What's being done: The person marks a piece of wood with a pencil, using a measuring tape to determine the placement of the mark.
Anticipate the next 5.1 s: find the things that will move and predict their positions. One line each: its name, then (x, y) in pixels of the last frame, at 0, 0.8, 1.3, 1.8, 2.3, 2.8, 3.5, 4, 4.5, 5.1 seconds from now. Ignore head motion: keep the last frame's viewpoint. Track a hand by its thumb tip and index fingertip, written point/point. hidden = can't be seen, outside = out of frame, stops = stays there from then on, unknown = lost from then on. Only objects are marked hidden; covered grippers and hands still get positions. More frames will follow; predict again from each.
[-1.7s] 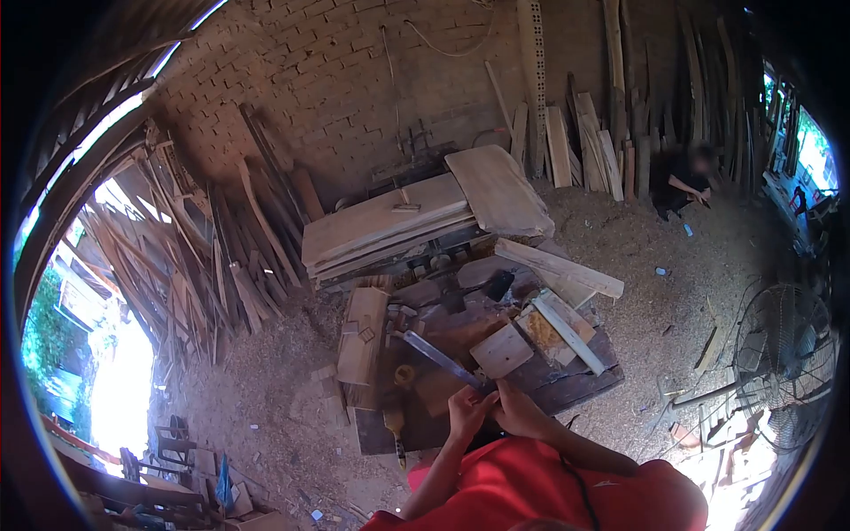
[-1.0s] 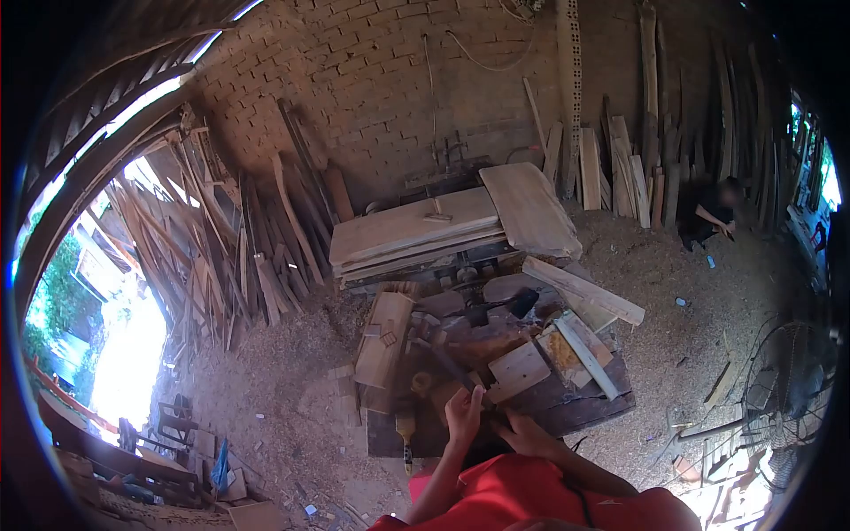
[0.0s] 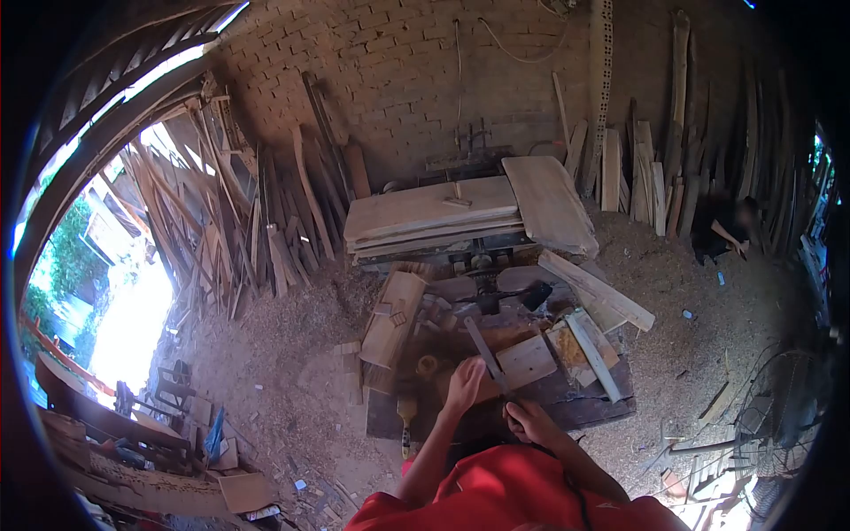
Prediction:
hand saw: (493, 366) (518, 354) (510, 328) (513, 360) (532, 366) (527, 386) (521, 378) (504, 359) stops
long wooden piece with a thick block end: (499, 373) (501, 376) (505, 385) (511, 385) (515, 387) (482, 382) (484, 378) stops
left hand: (483, 365)/(482, 357) (489, 403)/(484, 359) (492, 410)/(495, 385) (495, 410)/(494, 385) (504, 403)/(498, 387) (480, 391)/(468, 380) (496, 378)/(490, 363) (488, 371)/(479, 358) (490, 372)/(479, 355) (495, 374)/(482, 360)
right hand: (510, 406)/(506, 419) (528, 392)/(523, 406) (516, 362)/(517, 352) (517, 380)/(523, 368) (529, 378)/(527, 372) (529, 398)/(534, 384) (527, 396)/(531, 387) (523, 388)/(527, 383) (520, 389)/(524, 379) (514, 392)/(519, 383)

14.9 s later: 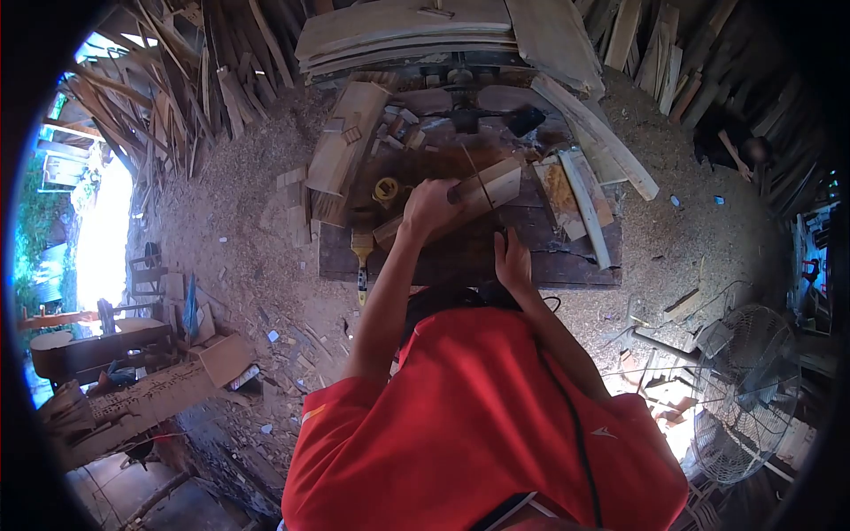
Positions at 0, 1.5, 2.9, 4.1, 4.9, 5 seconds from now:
hand saw: (487, 198) (489, 217) (496, 223) (486, 209) (488, 207) (491, 220)
right hand: (496, 236)/(502, 229) (496, 243)/(502, 241) (500, 253)/(506, 251) (493, 236)/(500, 232) (495, 227)/(503, 225) (496, 242)/(503, 237)

